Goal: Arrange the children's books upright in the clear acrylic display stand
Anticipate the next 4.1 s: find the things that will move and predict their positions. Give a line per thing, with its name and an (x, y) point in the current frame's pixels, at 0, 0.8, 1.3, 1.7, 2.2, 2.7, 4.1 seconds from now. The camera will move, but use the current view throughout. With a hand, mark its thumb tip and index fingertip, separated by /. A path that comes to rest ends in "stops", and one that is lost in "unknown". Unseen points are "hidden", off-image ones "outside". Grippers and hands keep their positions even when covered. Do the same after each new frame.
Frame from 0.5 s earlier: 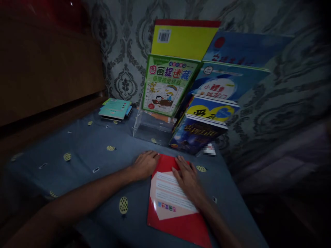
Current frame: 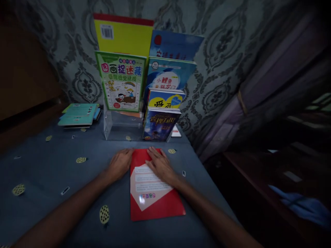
left hand: (131, 156)/(136, 152) (144, 159)/(146, 152) (155, 161)/(158, 153) (155, 160)/(157, 153) (163, 167)/(169, 162) (179, 217)/(190, 210) (128, 152)/(137, 151)
right hand: (147, 161)/(146, 151) (164, 152)/(158, 146) (162, 150)/(156, 144) (167, 147)/(161, 143) (166, 150)/(160, 145) (165, 150)/(159, 146) (136, 173)/(129, 168)

